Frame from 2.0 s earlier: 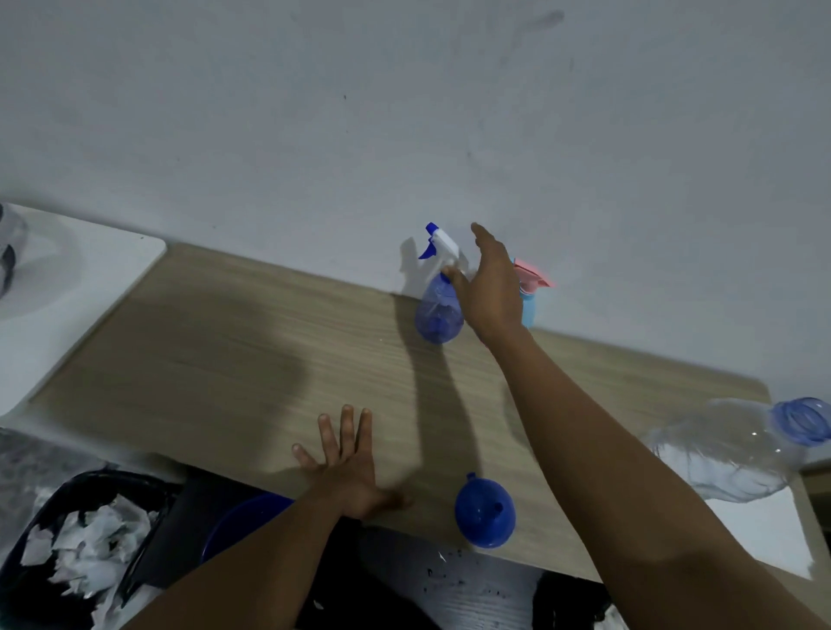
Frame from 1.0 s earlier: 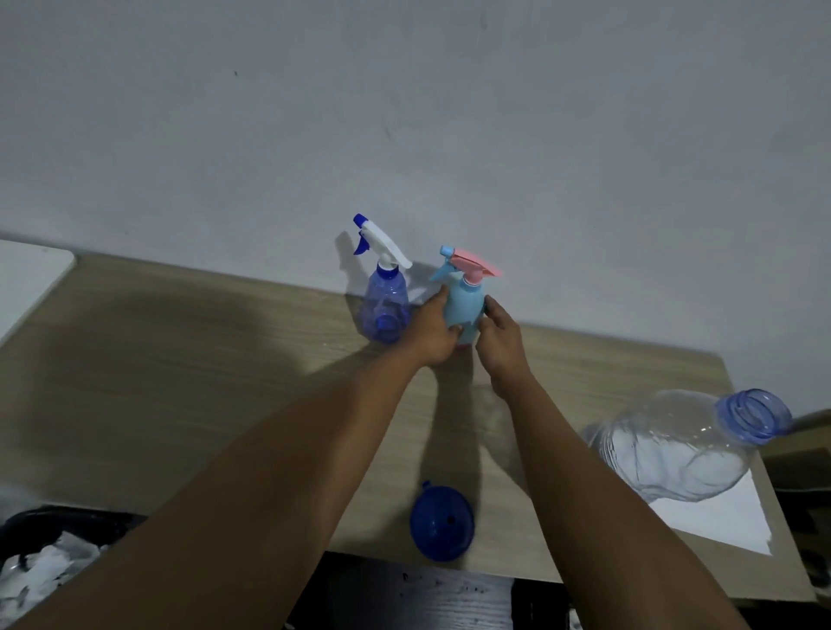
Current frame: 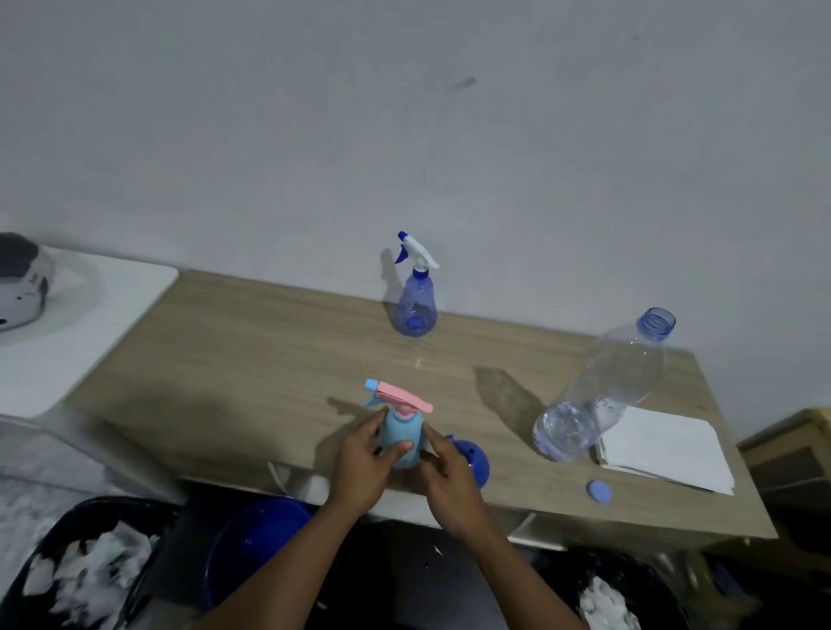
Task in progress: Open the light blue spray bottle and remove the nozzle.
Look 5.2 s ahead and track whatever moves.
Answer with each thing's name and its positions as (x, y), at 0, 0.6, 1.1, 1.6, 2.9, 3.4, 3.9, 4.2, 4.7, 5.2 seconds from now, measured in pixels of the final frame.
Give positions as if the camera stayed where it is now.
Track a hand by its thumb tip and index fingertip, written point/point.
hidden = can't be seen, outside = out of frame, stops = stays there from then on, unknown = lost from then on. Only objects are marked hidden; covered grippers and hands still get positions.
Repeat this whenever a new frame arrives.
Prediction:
light blue spray bottle: (401, 438) (389, 458) (389, 454) (390, 454) (394, 458) (393, 456) (398, 453) (398, 452) (409, 453) (415, 442)
pink and blue spray nozzle: (400, 399) (403, 407) (403, 408) (403, 409) (404, 406) (402, 406) (405, 399) (408, 376) (479, 339) (480, 402)
left hand: (413, 445)/(399, 414) (411, 455)/(400, 418) (408, 452)/(405, 421) (410, 454)/(404, 422) (409, 455)/(402, 420) (408, 455)/(405, 421) (402, 458)/(407, 425) (415, 457)/(401, 415) stops
right hand: (423, 461)/(417, 426) (392, 424)/(414, 413) (397, 427)/(408, 406) (392, 422)/(413, 406) (396, 422)/(414, 405) (402, 422)/(413, 406) (407, 419)/(409, 408) (408, 395)/(410, 382) (487, 357)/(494, 361) (491, 418)/(487, 422)

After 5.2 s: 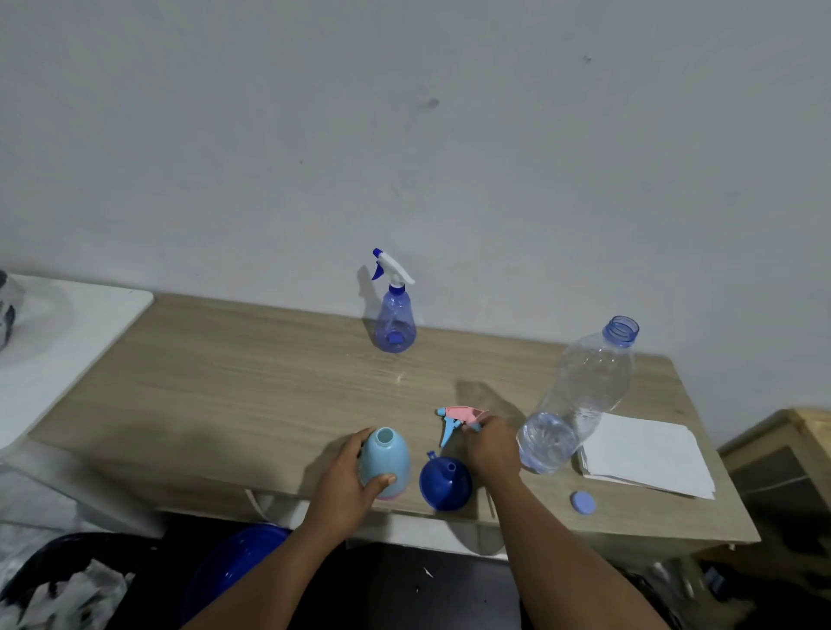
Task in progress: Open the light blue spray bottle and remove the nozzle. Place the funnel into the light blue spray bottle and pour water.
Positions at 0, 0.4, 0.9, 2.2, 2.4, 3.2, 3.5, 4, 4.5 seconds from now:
light blue spray bottle: (386, 461) (385, 462) (384, 462) (405, 476) (408, 471) (414, 468) (415, 476) (416, 485) (416, 487)
blue funnel: (445, 482) (445, 482) (438, 477) (404, 422) (409, 425) (414, 418) (415, 421) (417, 419) (421, 417)
clear plastic water bottle: (582, 394) (582, 394) (582, 394) (582, 394) (582, 394) (581, 398) (554, 422) (531, 486) (565, 513)
left hand: (391, 477)/(375, 432) (391, 478)/(375, 433) (392, 478)/(377, 433) (415, 479)/(398, 444) (411, 481)/(392, 439) (422, 477)/(404, 434) (434, 471)/(392, 411) (440, 454)/(394, 393) (443, 451)/(404, 400)
right hand: (472, 432)/(468, 436) (463, 456)/(465, 430) (426, 498)/(447, 461) (375, 454)/(405, 376) (406, 429)/(441, 381) (567, 387)/(613, 378) (533, 406)/(571, 367) (480, 452)/(492, 394) (502, 478)/(505, 425)

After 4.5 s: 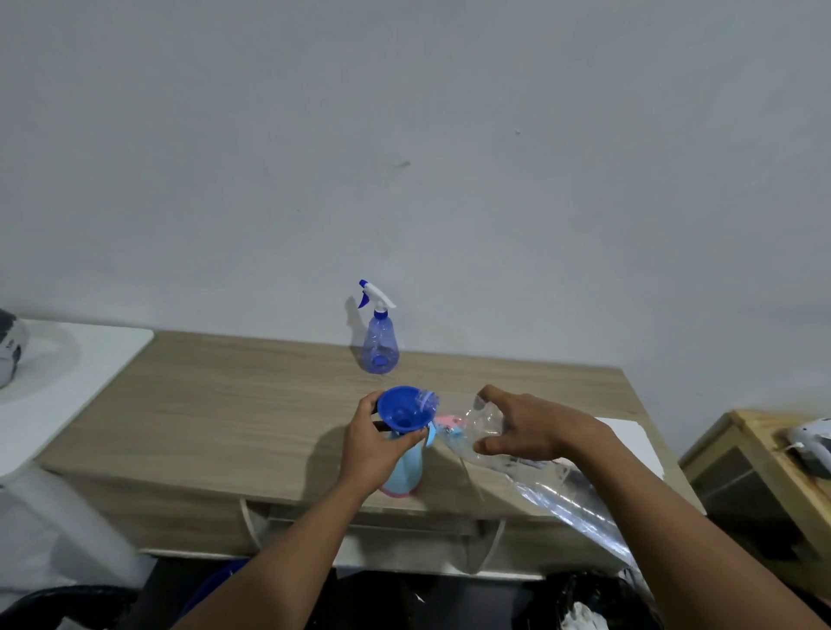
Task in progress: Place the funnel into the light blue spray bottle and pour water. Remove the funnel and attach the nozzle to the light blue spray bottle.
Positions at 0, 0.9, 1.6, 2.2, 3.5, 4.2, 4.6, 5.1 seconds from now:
light blue spray bottle: (404, 466) (404, 466) (404, 465) (405, 464) (402, 460) (388, 453) stops
blue funnel: (405, 408) (404, 409) (406, 409) (407, 408) (411, 388) (446, 435) (421, 458) (435, 454)
clear plastic water bottle: (526, 470) (539, 461) (535, 420) (523, 395) (530, 395) stops
left hand: (425, 434)/(391, 395) (425, 435)/(391, 394) (425, 436)/(391, 396) (427, 437)/(390, 396) (413, 446)/(398, 427) (396, 445)/(384, 424) stops
right hand: (473, 443)/(474, 406) (479, 443)/(478, 405) (503, 386)/(521, 356) (512, 385)/(547, 365) (393, 415)/(432, 360) (428, 469)/(453, 431) (411, 500)/(427, 444) (440, 430)/(444, 424)

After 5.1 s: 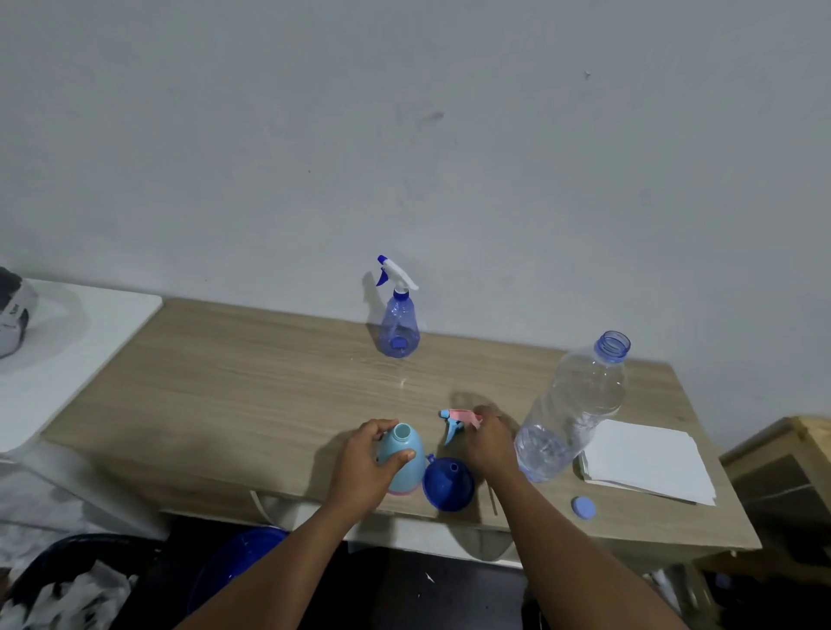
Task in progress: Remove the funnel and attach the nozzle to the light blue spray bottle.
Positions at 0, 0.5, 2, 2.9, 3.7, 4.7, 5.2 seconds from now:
pink and blue spray nozzle: (461, 418) (454, 384) (397, 419) (404, 415) (412, 417) (411, 409) (412, 404)
left hand: (411, 452)/(399, 426) (412, 452)/(399, 429) (406, 459)/(399, 434) (400, 471)/(401, 430) (406, 467)/(398, 428) (398, 452)/(390, 419) (413, 457)/(393, 424)
right hand: (462, 433)/(466, 425) (461, 400)/(462, 388) (396, 439)/(408, 427) (392, 449)/(410, 431) (394, 439)/(403, 427) (389, 424)/(402, 421) (391, 424)/(405, 410)

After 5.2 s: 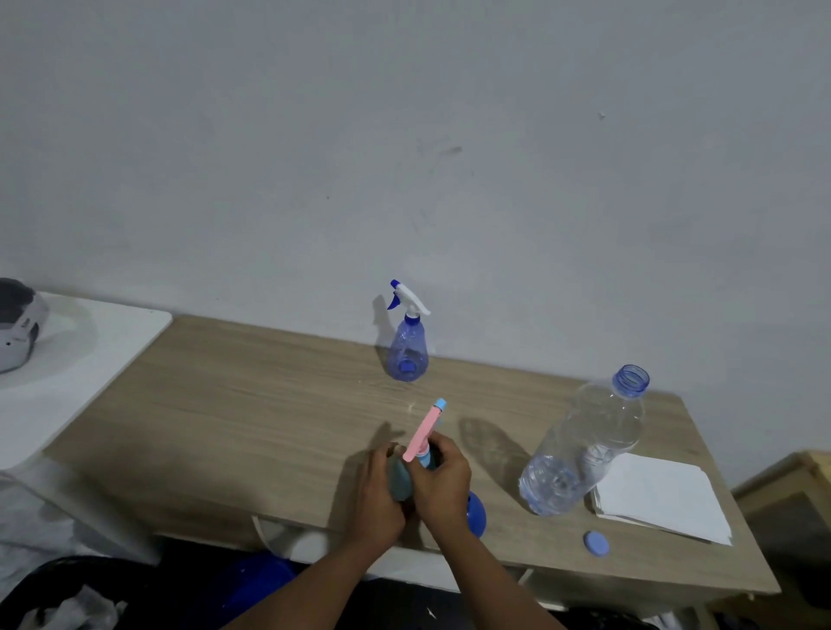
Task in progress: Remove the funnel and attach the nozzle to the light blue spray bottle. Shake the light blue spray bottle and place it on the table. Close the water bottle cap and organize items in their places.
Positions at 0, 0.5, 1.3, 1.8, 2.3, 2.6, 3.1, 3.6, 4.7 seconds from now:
light blue spray bottle: (401, 478) (433, 457) (512, 578) (519, 597) (483, 442) (462, 369) (448, 355) stops
pink and blue spray nozzle: (425, 431) (477, 394) (497, 469) (532, 485) (501, 364) (469, 326) (452, 309) stops
clear plastic water bottle: (584, 440) (584, 440) (584, 440) (584, 440) (584, 440) (584, 440) (584, 440) (584, 440) (609, 443)
blue bottle cap: (596, 542) (596, 542) (596, 542) (596, 542) hidden hidden hidden hidden (636, 435)
left hand: (424, 486)/(403, 450) (385, 557)/(352, 465) (385, 572)/(353, 467) (405, 564)/(354, 467) (417, 522)/(354, 449) (414, 523)/(353, 444) (411, 521)/(353, 443) (412, 521)/(353, 442) (646, 449)/(589, 373)
right hand: (402, 451)/(417, 437) (468, 386)/(458, 385) (483, 455)/(475, 475) (519, 463)/(514, 494) (492, 364)/(498, 381) (465, 333)/(468, 333) (457, 316)/(454, 313) (458, 359)/(481, 334) (638, 441)/(640, 424)

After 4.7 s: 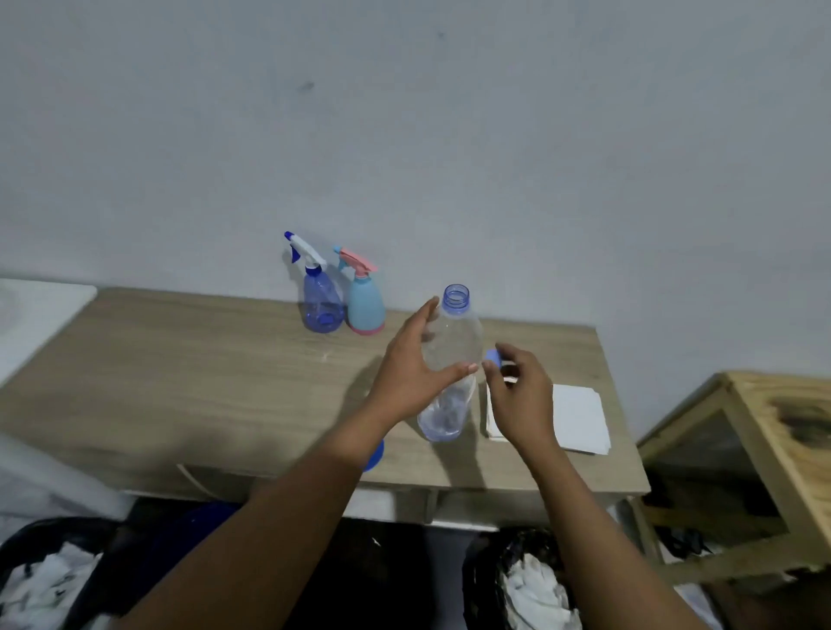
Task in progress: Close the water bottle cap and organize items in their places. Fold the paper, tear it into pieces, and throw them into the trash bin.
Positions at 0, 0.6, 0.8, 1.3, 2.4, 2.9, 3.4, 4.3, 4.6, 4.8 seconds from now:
blue funnel: (374, 456) (374, 456) (374, 456) (374, 456) (374, 456) (360, 448) (389, 362) (410, 326) stops
clear plastic water bottle: (449, 364) (451, 371) (452, 370) (452, 367) (455, 363) (453, 362) (458, 309) (451, 264) stops
blue bottle cap: (492, 357) (455, 298) (458, 292) (452, 295) (455, 297) (463, 305) (477, 250) (459, 204) stops
left hand: (477, 365)/(436, 301) (476, 359)/(436, 305) (477, 361)/(439, 304) (477, 360)/(438, 303) (442, 384)/(383, 324) (378, 458)/(350, 427) (392, 369)/(375, 342) (410, 332)/(397, 308) (428, 349)/(412, 331) (474, 382)/(466, 370)
right hand: (490, 362)/(497, 347) (466, 294)/(438, 282) (449, 298)/(455, 291) (444, 302)/(444, 279) (448, 356)/(483, 309) (421, 424)/(463, 385) (427, 368)/(456, 342) (431, 320)/(457, 295) (482, 340)/(508, 317) (553, 376)/(557, 362)

